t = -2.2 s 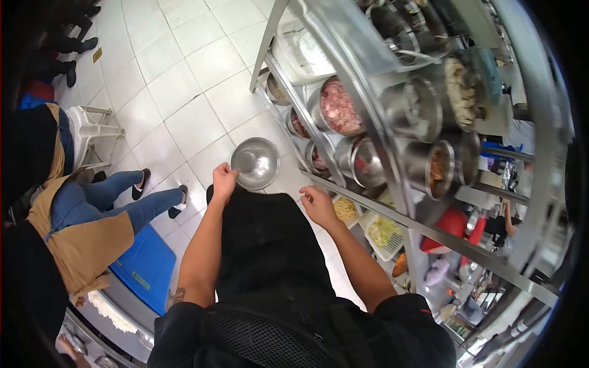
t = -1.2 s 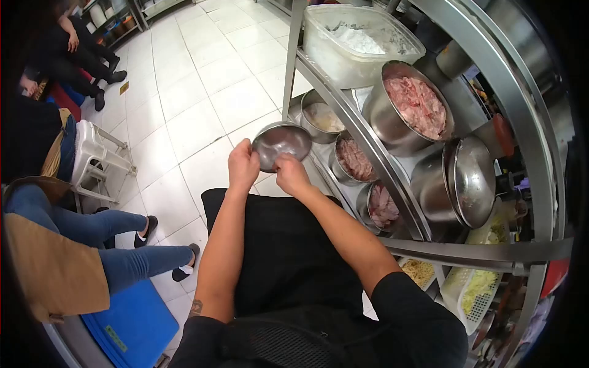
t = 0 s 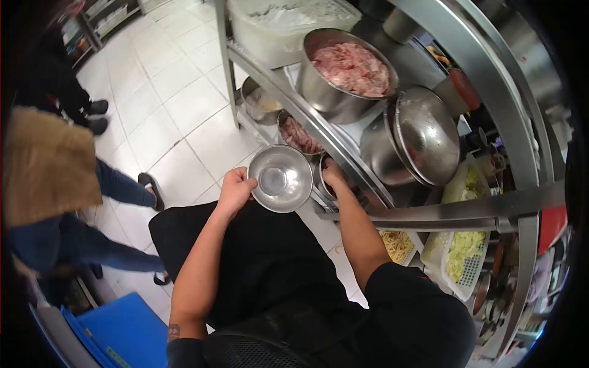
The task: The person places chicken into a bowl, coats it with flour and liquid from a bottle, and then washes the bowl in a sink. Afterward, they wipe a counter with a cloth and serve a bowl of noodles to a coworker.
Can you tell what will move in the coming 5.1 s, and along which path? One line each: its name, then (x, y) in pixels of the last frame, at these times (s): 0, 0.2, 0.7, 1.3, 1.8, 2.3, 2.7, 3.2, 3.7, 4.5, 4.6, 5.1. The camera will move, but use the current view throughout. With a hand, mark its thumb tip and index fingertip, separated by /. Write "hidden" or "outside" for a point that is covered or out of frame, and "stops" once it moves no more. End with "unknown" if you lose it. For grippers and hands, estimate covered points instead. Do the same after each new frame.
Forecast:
small steel mixing bowl: (280, 178) (283, 186) (295, 193) (296, 191) (291, 187) stops
raw chicken piece: hidden hidden hidden (328, 166) (289, 178) (295, 186) (299, 187) (293, 188) hidden hidden hidden hidden
left hand: (255, 179)/(248, 183) (260, 189)/(254, 194) (276, 196)/(272, 200) (277, 192)/(273, 197) (276, 192)/(271, 199) (272, 191)/(270, 195) (276, 190)/(274, 192) (273, 193)/(271, 196) (277, 193)/(273, 197) (278, 189)/(276, 191) stops
right hand: (325, 168)/(325, 161) (323, 169)/(322, 166) (321, 154)/(329, 152) (316, 166)/(325, 167) (293, 175)/(298, 171) (320, 162)/(326, 156) (325, 161)/(333, 158) (316, 173)/(321, 167) (316, 166)/(325, 154) (324, 162)/(326, 156) (325, 162)/(328, 160) (347, 162)/(356, 162)

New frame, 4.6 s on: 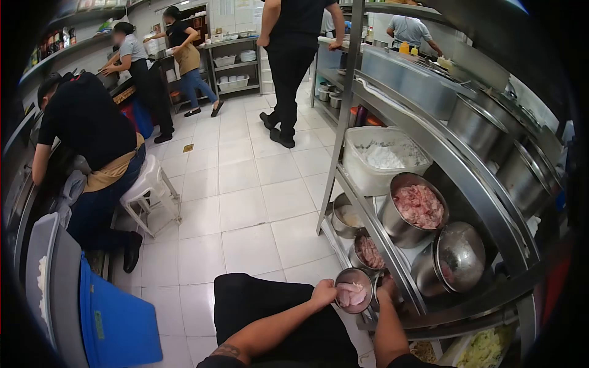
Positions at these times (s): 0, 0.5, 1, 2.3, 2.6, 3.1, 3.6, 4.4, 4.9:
small steel mixing bowl: (352, 291) (349, 292) (346, 288) (354, 288) (347, 291) (350, 285) (342, 296) (328, 232) (399, 359)
raw chicken pieces: (351, 293) (351, 292) (349, 290) (353, 292) (344, 293) (342, 283) (325, 275) (317, 188) (453, 349)
left hand: (338, 288)/(335, 290) (334, 288)/(334, 289) (337, 289)/(336, 289) (339, 288)/(338, 288) (335, 289)/(334, 288) (326, 280)/(325, 280) (303, 278)/(304, 279) (299, 195)/(299, 195) (412, 367)/(420, 364)
right hand: (382, 277)/(385, 277) (399, 281)/(406, 282) (361, 285)/(364, 281) (381, 281)/(384, 281) (352, 283)/(353, 277) (379, 136)/(383, 129) (381, 169)/(385, 162) (342, 192)/(343, 185) (475, 351)/(476, 324)

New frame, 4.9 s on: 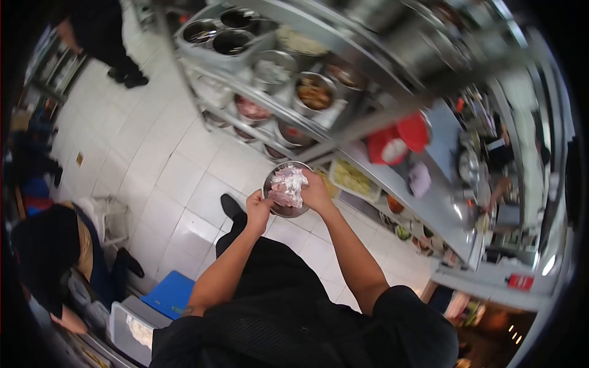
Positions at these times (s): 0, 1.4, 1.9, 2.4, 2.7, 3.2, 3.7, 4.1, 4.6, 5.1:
small steel mixing bowl: (289, 190) (438, 210) (453, 207) stops
raw chicken pieces: (288, 187) (447, 210) (453, 206) (454, 204) (457, 207) (455, 209) (459, 209) (457, 204) (458, 202) (458, 208)
translucent squeeze bottle: hidden (405, 93) (405, 93) (406, 96) (412, 100) (463, 132) (450, 202) (443, 209) stops
left hand: (272, 199)/(273, 198) (432, 211)/(432, 209) (447, 166)/(443, 171) (409, 95)/(402, 76) (417, 101)/(411, 78) (465, 131)/(467, 111) (458, 199)/(459, 187) (457, 203)/(448, 208) (459, 202)/(451, 208) (461, 201)/(453, 208)
right hand: (304, 184)/(299, 171) (438, 219)/(446, 205) (441, 210)/(448, 198) (441, 206)/(449, 195) (448, 205)/(452, 197) (445, 208)/(448, 199) (452, 206)/(455, 196) (445, 210)/(450, 198) (446, 208)/(450, 196) (450, 204)/(451, 195)

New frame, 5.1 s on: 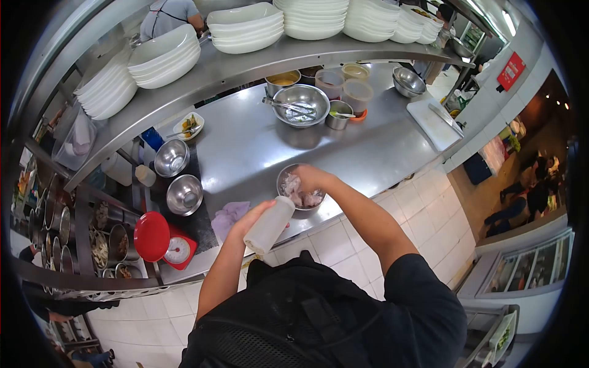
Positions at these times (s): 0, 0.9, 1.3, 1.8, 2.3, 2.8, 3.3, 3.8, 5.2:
translucent squeeze bottle: (270, 225) (274, 227) (276, 224) (278, 223) (286, 224) (279, 233) (281, 234) (292, 224) (149, 204)
left hand: (273, 199)/(285, 207) (278, 202)/(288, 209) (279, 197)/(291, 205) (280, 197)/(290, 205) (291, 199)/(299, 206) (288, 215)/(288, 209) (287, 214)/(287, 208) (293, 207)/(290, 211) (223, 224)/(215, 214)
right hand: (299, 189)/(293, 177) (298, 195)/(288, 175) (301, 183)/(298, 174) (302, 167)/(304, 169) (302, 168)/(305, 170) (293, 203)/(287, 180) (308, 198)/(296, 178) (300, 197)/(297, 179) (302, 197)/(306, 179)

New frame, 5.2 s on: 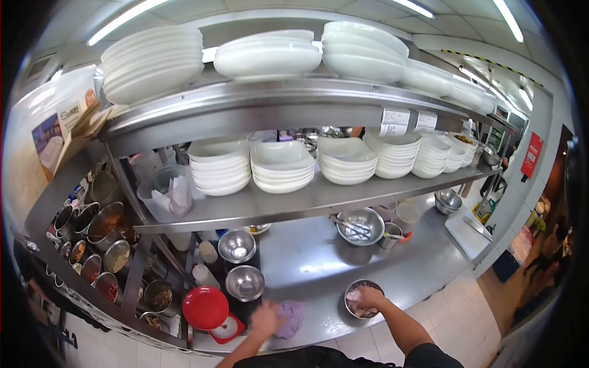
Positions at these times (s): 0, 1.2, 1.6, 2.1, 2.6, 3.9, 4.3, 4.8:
small steel mixing bowl: (364, 299) (364, 299) (364, 299) (364, 299) (364, 299) (373, 281) (371, 285) (376, 280)
raw chicken pieces: (358, 299) (375, 289) (376, 290) (372, 289) stops
round white dish: (364, 29) (356, 30) (368, 18) (453, 210) (305, 243) (300, 238) stops
left hand: (284, 316)/(277, 307) (385, 43)/(399, 25) (403, 29)/(405, 10) (433, 237)/(437, 203) (311, 255)/(315, 249) (366, 295)/(363, 295) (365, 297)/(361, 298) (370, 294)/(367, 296)
right hand: (355, 305)/(359, 290) (372, 293)/(376, 281) (376, 296)/(375, 283) (373, 291)/(374, 279) (370, 291)/(375, 281) (378, 286)/(378, 275) (377, 286)/(376, 273) (369, 296)/(377, 281)

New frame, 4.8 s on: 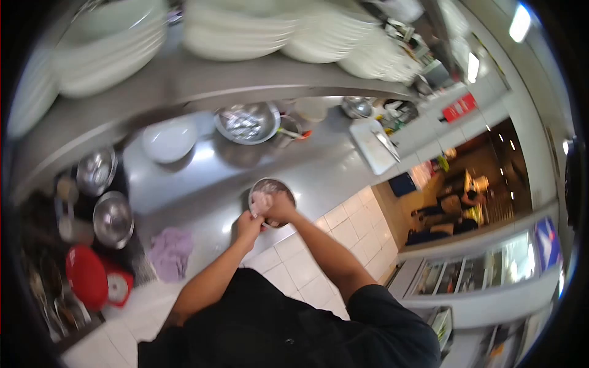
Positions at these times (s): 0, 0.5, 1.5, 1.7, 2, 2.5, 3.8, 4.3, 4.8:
small steel mixing bowl: (271, 201) (292, 200) (338, 123) (336, 110) (330, 90) (334, 84) hidden hidden hidden
raw chicken pieces: (263, 201) (295, 202) (338, 125) (335, 112) (327, 92) hidden hidden hidden hidden
left hand: (263, 214)/(260, 216) (286, 213)/(282, 214) (341, 127)/(335, 129) (339, 113)/(334, 116) (329, 94)/(325, 96) (328, 83)/(326, 83) (391, 243)/(392, 244) (381, 269)/(378, 267) (402, 338)/(401, 338)
right hand: (261, 212)/(269, 191) (299, 200)/(302, 189) (410, 255)/(407, 253) (410, 252)/(407, 249) (425, 241)/(423, 239) (430, 236)/(428, 233) (390, 341)/(391, 339) outside outside

